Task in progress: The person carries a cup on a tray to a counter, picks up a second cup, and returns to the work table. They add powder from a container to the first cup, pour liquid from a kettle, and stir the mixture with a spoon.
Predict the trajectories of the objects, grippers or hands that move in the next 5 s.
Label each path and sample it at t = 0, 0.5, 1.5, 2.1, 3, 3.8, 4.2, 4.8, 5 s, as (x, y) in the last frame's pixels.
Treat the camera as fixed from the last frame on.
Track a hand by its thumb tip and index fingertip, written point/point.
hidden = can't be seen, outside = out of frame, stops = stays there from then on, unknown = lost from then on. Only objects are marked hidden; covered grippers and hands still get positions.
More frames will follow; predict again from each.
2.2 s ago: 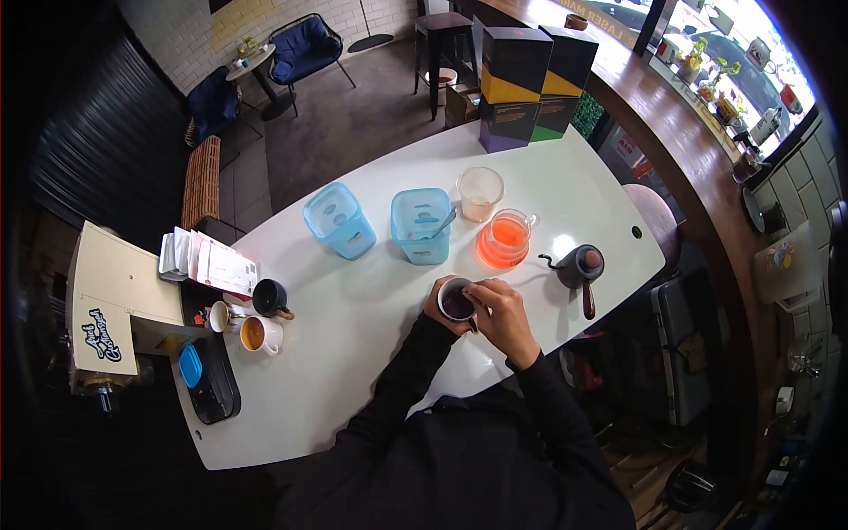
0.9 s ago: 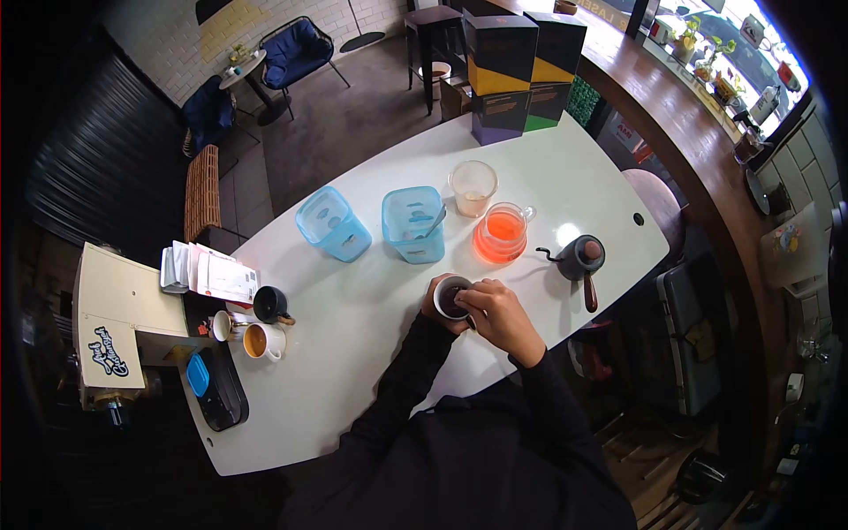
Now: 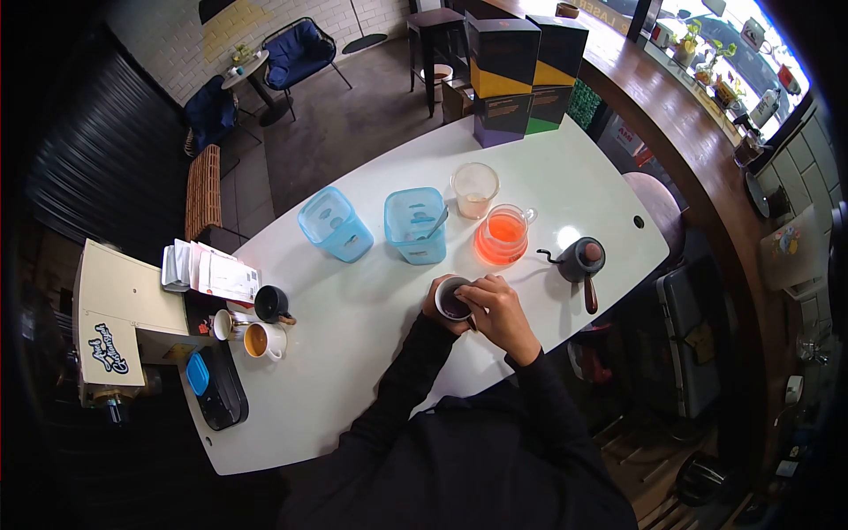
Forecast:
left hand: (480, 315)/(454, 274) (480, 314)/(455, 274) (479, 310)/(455, 275) (480, 310)/(455, 275) (480, 313)/(460, 278) (484, 321)/(464, 287) stops
right hand: (467, 296)/(462, 287) (469, 295)/(465, 287) (475, 296)/(470, 288) (477, 292)/(471, 285) (473, 302)/(466, 296) (479, 302)/(473, 295) (475, 312)/(471, 310) (474, 312)/(468, 307) (477, 303)/(472, 298)

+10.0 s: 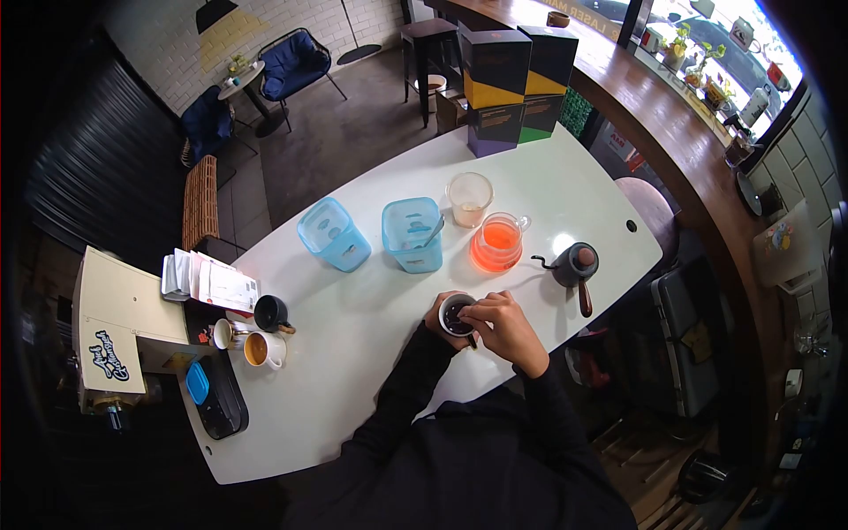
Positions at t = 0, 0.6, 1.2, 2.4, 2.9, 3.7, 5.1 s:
metal spoon: (458, 319) (460, 319) hidden hidden (459, 315) (473, 307) (479, 313)
left hand: (481, 328)/(462, 291) (480, 328)/(462, 293) (482, 327)/(462, 291) (480, 328)/(463, 294) (479, 326)/(462, 293) (482, 326)/(462, 291) (489, 311)/(477, 286)
right hand: (469, 318)/(464, 312) (469, 319)/(463, 313) (468, 313)/(463, 307) (473, 320)/(467, 314) (469, 319)/(463, 313) (480, 311)/(476, 305) (488, 319)/(485, 310)

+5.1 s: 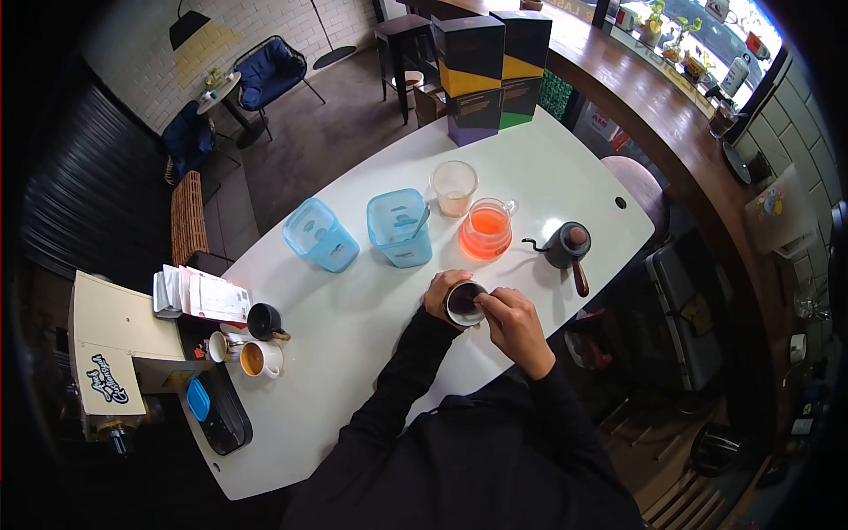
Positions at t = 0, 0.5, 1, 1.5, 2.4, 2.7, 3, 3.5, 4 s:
mug with white interior: (465, 303) (467, 303) (466, 304) (466, 304) (466, 298) (465, 298) (460, 292) (455, 287) (452, 286)
metal spoon: (473, 301) (481, 290) (474, 298) (480, 295) (482, 293) (479, 296) (473, 291) (494, 269) (521, 230)
left hand: (483, 299)/(469, 275) (482, 296)/(471, 274) (489, 300)/(473, 279) (490, 304)/(472, 278) (480, 296)/(469, 275) (483, 298)/(466, 271) (478, 294)/(459, 265) (476, 294)/(451, 263) (476, 294)/(448, 263)
right hand: (484, 307)/(480, 298) (491, 291)/(489, 284) (483, 298)/(481, 292) (487, 299)/(485, 291) (500, 296)/(494, 286) (491, 299)/(488, 291) (502, 288)/(497, 284) (536, 268)/(526, 265) (556, 238)/(548, 235)

